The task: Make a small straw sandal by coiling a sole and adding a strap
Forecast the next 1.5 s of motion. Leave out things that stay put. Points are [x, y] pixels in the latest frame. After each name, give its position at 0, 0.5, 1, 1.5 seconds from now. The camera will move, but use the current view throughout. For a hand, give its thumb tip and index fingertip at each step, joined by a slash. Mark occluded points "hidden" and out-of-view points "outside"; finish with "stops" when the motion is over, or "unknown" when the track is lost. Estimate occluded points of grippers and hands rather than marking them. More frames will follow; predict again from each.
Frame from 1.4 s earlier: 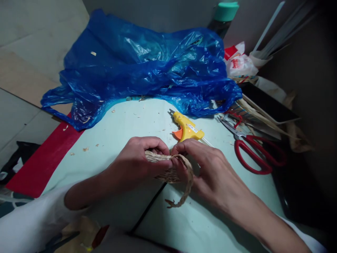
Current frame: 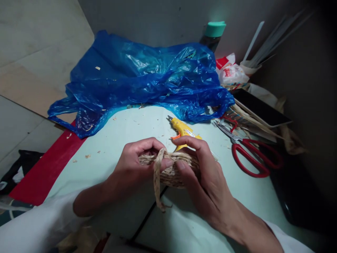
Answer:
woven straw sandal with braided strap: [170, 169] [173, 162] [172, 169] [172, 172]
left hand: [177, 162]/[164, 159] [174, 154]/[169, 144] [174, 158]/[169, 158] [173, 161]/[166, 164]
right hand: [180, 162]/[175, 145] [188, 149]/[186, 135] [182, 158]/[179, 142] [182, 159]/[175, 146]

